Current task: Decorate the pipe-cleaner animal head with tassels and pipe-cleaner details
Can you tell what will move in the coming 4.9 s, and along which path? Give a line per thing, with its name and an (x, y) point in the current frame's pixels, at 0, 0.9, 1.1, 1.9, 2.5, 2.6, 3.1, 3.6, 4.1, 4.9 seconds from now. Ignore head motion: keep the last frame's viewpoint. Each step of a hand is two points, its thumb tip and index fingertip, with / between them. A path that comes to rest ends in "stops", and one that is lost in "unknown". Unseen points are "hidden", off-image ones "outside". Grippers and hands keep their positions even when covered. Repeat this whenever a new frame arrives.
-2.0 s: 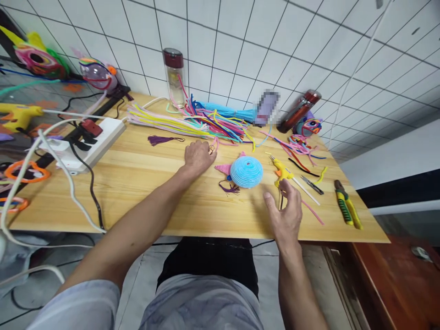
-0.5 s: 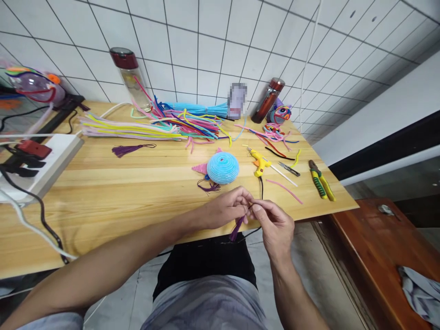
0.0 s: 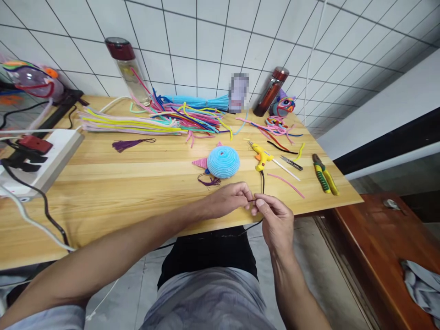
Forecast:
purple tassel: (250, 201) (243, 195) (240, 194) stops
yellow hot glue gun: (262, 157) (262, 157) (262, 157) (270, 150) (291, 207) (284, 212) (277, 213) stops
left hand: (246, 205)/(249, 201) (245, 194)/(247, 199) (244, 193)/(246, 197) (241, 189)/(242, 192) (240, 192)/(242, 194) stops
right hand: (256, 199)/(253, 196) (268, 187)/(262, 190) (270, 178)/(266, 180) (271, 155)/(272, 158) (281, 214)/(277, 208) (275, 220)/(271, 215) (266, 222)/(263, 217) stops

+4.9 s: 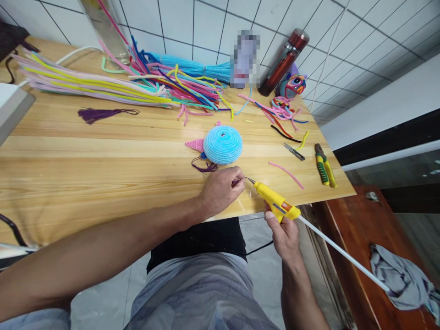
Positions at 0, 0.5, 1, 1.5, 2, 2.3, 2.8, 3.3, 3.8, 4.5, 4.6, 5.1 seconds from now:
purple tassel: (236, 182) (237, 182) (236, 177) (236, 180) (236, 179) (235, 173) (244, 170) (267, 177) (275, 184) (257, 176) stops
yellow hot glue gun: (277, 204) (288, 201) (287, 189) (303, 140) (276, 140) (271, 144) stops
left hand: (239, 180)/(240, 184) (239, 181)/(239, 185) (243, 175)/(242, 179) (245, 178)/(244, 182) (246, 175)/(244, 180) (249, 171)/(246, 174) (248, 169)/(249, 171) (270, 180)/(267, 179) (279, 188)/(273, 186) (259, 180)/(253, 181) (259, 180)/(253, 180) (264, 192)/(256, 180)
right hand: (265, 212)/(263, 209) (276, 209)/(270, 204) (278, 198)/(268, 201) (289, 151)/(293, 149) (275, 143)/(276, 152) (264, 161)/(262, 158) (251, 171)/(251, 165) (266, 180)/(268, 171) (268, 189)/(271, 180) (258, 183)/(254, 183) (258, 182)/(252, 184) (263, 175)/(261, 180)

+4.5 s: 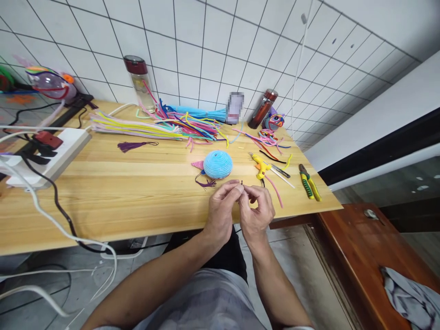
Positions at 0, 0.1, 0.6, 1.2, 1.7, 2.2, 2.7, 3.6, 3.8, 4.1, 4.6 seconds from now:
purple tassel: (242, 185) (241, 185) (244, 185) (251, 165) (250, 158) (250, 157) (248, 158) stops
left hand: (243, 187)/(241, 189) (243, 187)/(240, 188) (247, 196)/(244, 191) (218, 123)/(214, 128) (214, 139)/(214, 143) (215, 139)/(213, 146) (214, 142)/(212, 148) (226, 153)/(229, 152) (226, 152)/(230, 152) (226, 154)/(230, 152) (226, 154)/(226, 154)
right hand: (244, 191)/(240, 190) (244, 190)/(239, 191) (249, 186)/(247, 189) (252, 156)/(254, 158) (254, 155)/(255, 155) (253, 157)/(254, 156) (251, 157)/(252, 157) stops

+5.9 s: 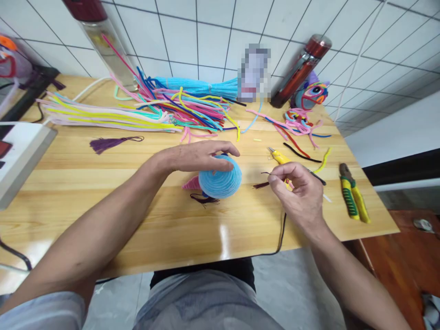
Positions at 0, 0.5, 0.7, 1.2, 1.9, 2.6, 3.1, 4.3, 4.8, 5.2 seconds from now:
purple tassel: (262, 184) (264, 202) (265, 210) (267, 210) (262, 212) (246, 198) (245, 198) hidden hidden hidden
blue pipe-cleaner animal head with pink ears: (220, 177) (217, 179) (219, 183) (224, 207) (216, 215) stops
left hand: (233, 167)/(239, 157) (218, 171)/(228, 156) (223, 183)/(238, 164) (244, 184)/(246, 159) (238, 197)/(227, 190) (229, 190)/(222, 184) stops
right hand: (271, 176)/(271, 179) (274, 192)/(278, 192) (276, 200)/(281, 200) (280, 202)/(284, 203) (270, 201)/(272, 202) (249, 198)/(249, 200) (250, 198)/(248, 202) (249, 201)/(249, 211) stops

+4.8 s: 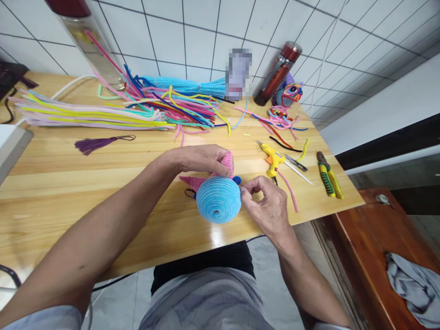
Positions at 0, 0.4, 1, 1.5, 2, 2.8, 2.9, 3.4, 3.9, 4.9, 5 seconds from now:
purple tassel: hidden hidden (246, 184) (251, 182) (261, 182) (266, 184) (266, 184) (260, 191) (246, 199) (240, 197) (239, 197)
blue pipe-cleaner animal head with pink ears: (219, 198) (219, 198) (220, 197) (225, 205) (225, 205) (225, 205) (225, 205) (225, 205) (222, 194) (216, 199) (215, 199)
left hand: (229, 179)/(222, 174) (228, 179)/(222, 174) (230, 177)/(225, 174) (235, 157)/(230, 150) (256, 186)/(251, 186) (254, 188)/(250, 194) (255, 188)/(251, 194) (252, 188)/(252, 193) (236, 172)/(237, 147) (232, 174)/(238, 163) (232, 174)/(238, 163)
right hand: (245, 187)/(246, 195) (246, 188)/(245, 195) (252, 178)/(254, 181) (262, 167)/(264, 172) (274, 162)/(277, 173) (270, 164)/(272, 171) (271, 164)/(273, 171) (270, 165)/(271, 172) (253, 182)/(249, 188) (245, 184)/(240, 193) (245, 185)/(240, 193)

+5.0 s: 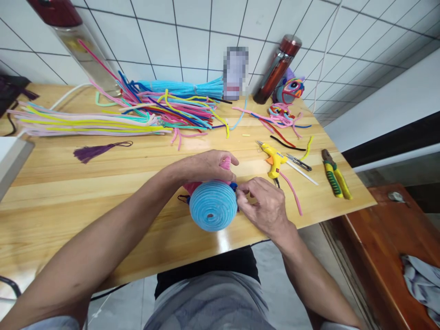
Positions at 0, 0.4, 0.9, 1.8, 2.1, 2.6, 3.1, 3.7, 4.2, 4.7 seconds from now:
left hand: (230, 178)/(237, 165) (228, 181)/(235, 174) (233, 187)/(235, 177) (229, 189)/(235, 179) (229, 190)/(235, 181) (230, 187)/(235, 182) (230, 188)/(234, 184) (229, 190)/(236, 180) (230, 188)/(234, 184) (230, 189)/(233, 185)

